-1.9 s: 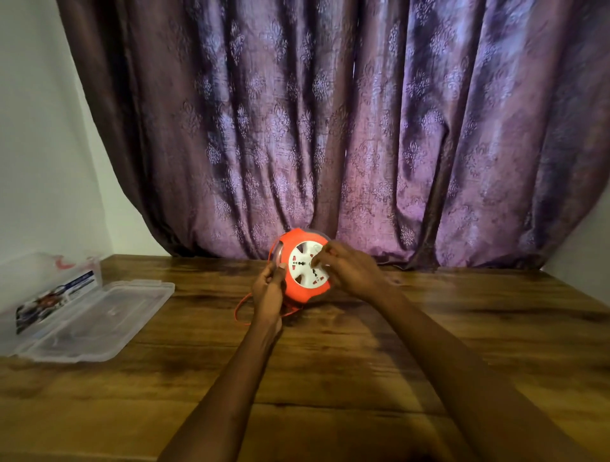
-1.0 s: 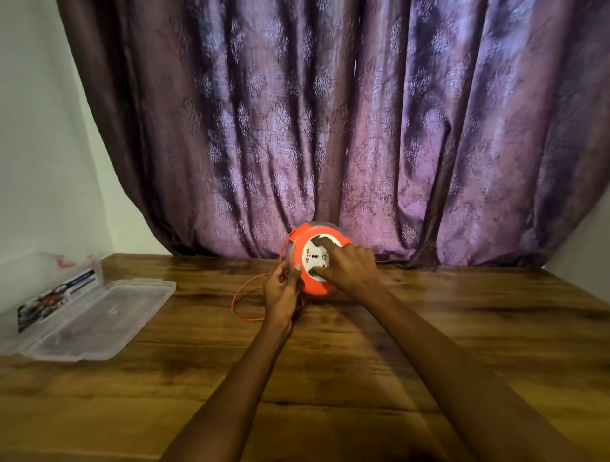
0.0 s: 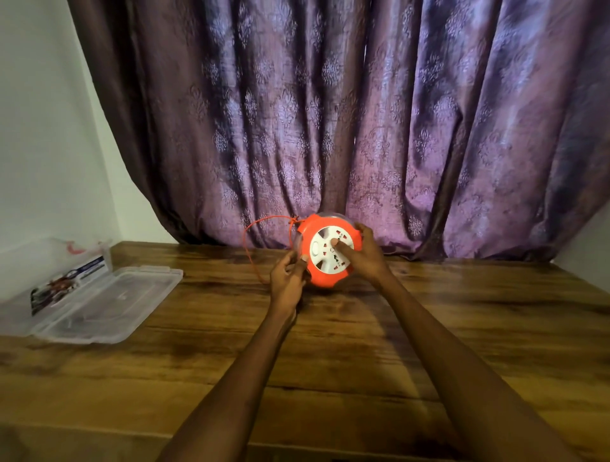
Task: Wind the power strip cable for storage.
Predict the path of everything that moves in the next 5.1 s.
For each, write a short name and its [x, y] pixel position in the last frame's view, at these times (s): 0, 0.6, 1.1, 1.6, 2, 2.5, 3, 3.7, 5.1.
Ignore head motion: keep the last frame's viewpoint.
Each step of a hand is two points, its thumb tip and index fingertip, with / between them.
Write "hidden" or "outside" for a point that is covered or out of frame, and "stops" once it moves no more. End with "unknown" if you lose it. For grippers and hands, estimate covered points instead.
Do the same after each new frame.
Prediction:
orange and white power strip reel: [330, 250] [349, 267] [351, 266] [361, 255] [361, 259] [360, 258] [342, 240] [333, 243] [336, 242]
left hand: [305, 258]/[307, 253] [287, 247]/[290, 233] [252, 246]/[248, 245] [278, 256]/[278, 254] [312, 262]/[315, 261] [245, 255]/[250, 249] [281, 250]/[297, 252] [311, 251]/[311, 252] [318, 255]/[311, 245]
right hand: [334, 242]/[352, 228] [363, 246]/[364, 237] [366, 244]/[363, 236] [379, 239]/[382, 231] [377, 240]/[380, 230] [375, 241]/[380, 230] [361, 225]/[365, 221] [352, 231]/[361, 218] [333, 228]/[336, 247]

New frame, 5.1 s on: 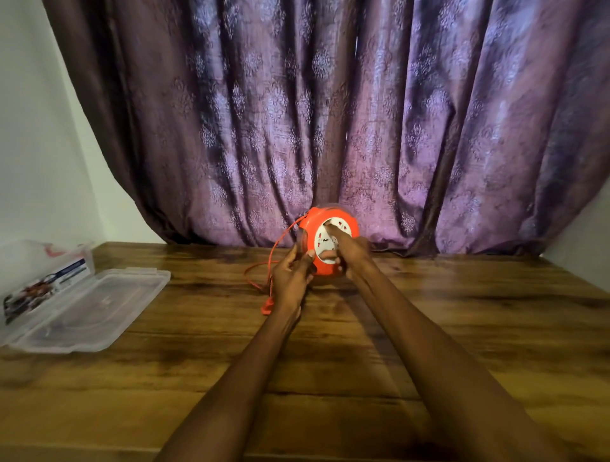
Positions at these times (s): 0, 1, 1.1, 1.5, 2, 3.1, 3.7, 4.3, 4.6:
orange and white power strip reel: [329, 240] [322, 262] [323, 264] [320, 245] [312, 243] [323, 247] [306, 249] [325, 265] [326, 251]
left hand: [311, 254]/[304, 244] [301, 255]/[302, 268] [303, 255]/[306, 263] [302, 252]/[303, 246] [291, 250]/[293, 245] [303, 251]/[300, 237] [279, 250]/[285, 250] [302, 256]/[307, 266] [308, 254]/[311, 252]
right hand: [326, 226]/[329, 245] [345, 276]/[318, 268] [343, 278]/[319, 267] [308, 248]/[328, 228] [319, 232]/[324, 251] [312, 254]/[328, 232] [321, 236]/[331, 258] [345, 272]/[319, 273] [326, 267]/[322, 235]

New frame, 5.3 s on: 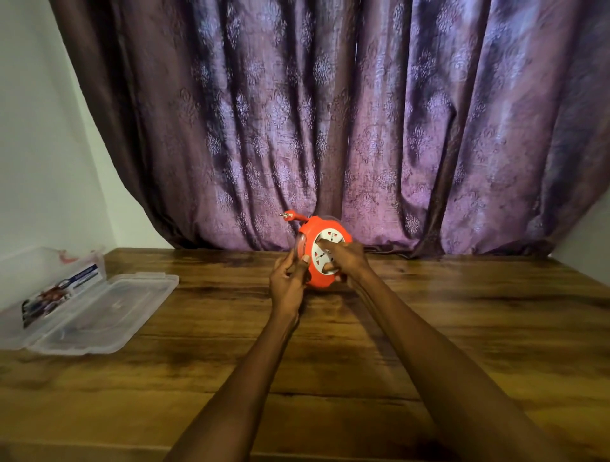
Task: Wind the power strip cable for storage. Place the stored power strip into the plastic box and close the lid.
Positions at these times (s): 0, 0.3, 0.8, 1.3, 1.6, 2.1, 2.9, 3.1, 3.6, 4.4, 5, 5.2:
orange and white power strip reel: [325, 251] [327, 252] [331, 251] [316, 259] [323, 268] [320, 269] [289, 264] [252, 271] [231, 294] [292, 237] [363, 222] [352, 248]
clear plastic box with label: [48, 291] [48, 291] [48, 291] [48, 291] [48, 291] [48, 291] [48, 291] [48, 291] [25, 294] [221, 235] [336, 278] [336, 279]
left hand: [306, 257]/[300, 247] [310, 256]/[303, 242] [312, 260]/[307, 246] [291, 255]/[293, 261] [300, 257]/[303, 262] [293, 259]/[298, 262] [230, 254]/[238, 255] [124, 275]/[116, 268] [15, 304]/outside [182, 247]/[178, 248] [293, 279]/[293, 269] [293, 279]/[287, 256]
right hand: [315, 241]/[322, 252] [320, 240]/[326, 252] [334, 237]/[326, 253] [331, 264]/[319, 249] [341, 278]/[315, 269] [343, 251]/[344, 235] [309, 257]/[303, 275] [276, 266]/[269, 280] [260, 278]/[255, 294] [321, 242]/[308, 248] [380, 205]/[376, 214] [361, 223]/[362, 233]

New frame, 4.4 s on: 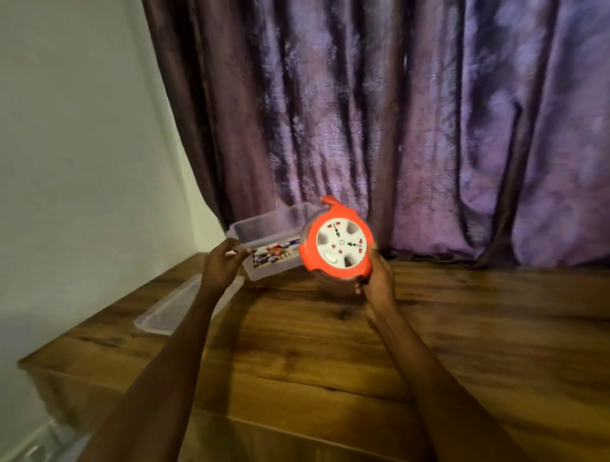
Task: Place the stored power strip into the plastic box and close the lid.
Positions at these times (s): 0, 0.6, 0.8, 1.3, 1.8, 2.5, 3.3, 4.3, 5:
orange and white power strip reel: [337, 243] [405, 229] [395, 253] [380, 272] stops
clear plastic box with label: [278, 241] [385, 284] stops
clear plastic lid: [184, 304] [184, 304] [184, 304] [184, 304] [184, 304] [205, 295] [361, 240] [383, 251] [384, 258]
left hand: [248, 251]/[245, 252] [344, 283]/[344, 274] [344, 283]/[339, 261] [345, 283]/[341, 264] [338, 286]/[323, 257] [234, 301]/[224, 296] [310, 243]/[303, 230] [319, 238]/[337, 249] [335, 250]/[340, 268]
right hand: [370, 248]/[358, 254] [432, 212]/[429, 221] [412, 230]/[414, 240] [394, 248]/[400, 248] [397, 246]/[397, 246] [328, 274]/[326, 271] [421, 248]/[411, 233] [446, 249]/[440, 258] [441, 253]/[436, 267]

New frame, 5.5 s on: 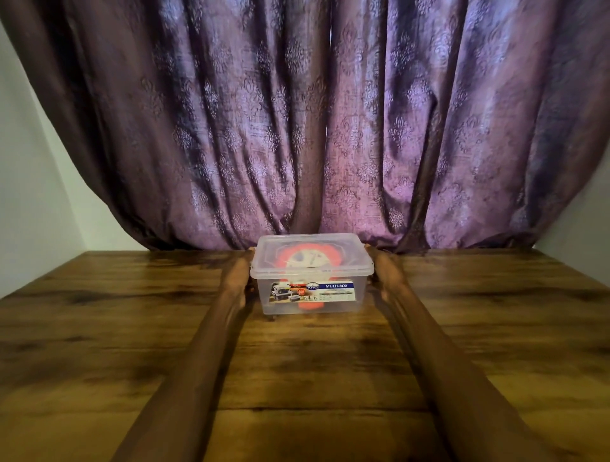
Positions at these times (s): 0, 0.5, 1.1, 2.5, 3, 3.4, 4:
orange and white power strip reel: [309, 267] [309, 267] [309, 267] [275, 262] [129, 273] outside outside
clear plastic box with label: [312, 282] [312, 282] [312, 282] [276, 280] [128, 290] outside outside
clear plastic lid: [311, 254] [311, 254] [312, 254] [272, 252] [118, 261] outside outside
left hand: [257, 255]/[265, 262] [257, 250]/[262, 257] [271, 258]/[267, 248] [259, 275]/[240, 276] [120, 298]/[103, 291] outside outside
right hand: [362, 249]/[359, 254] [368, 250]/[359, 258] [364, 249]/[351, 251] [320, 263]/[317, 252] [179, 267]/[186, 246] [59, 285]/[71, 257] [29, 293]/[48, 254]

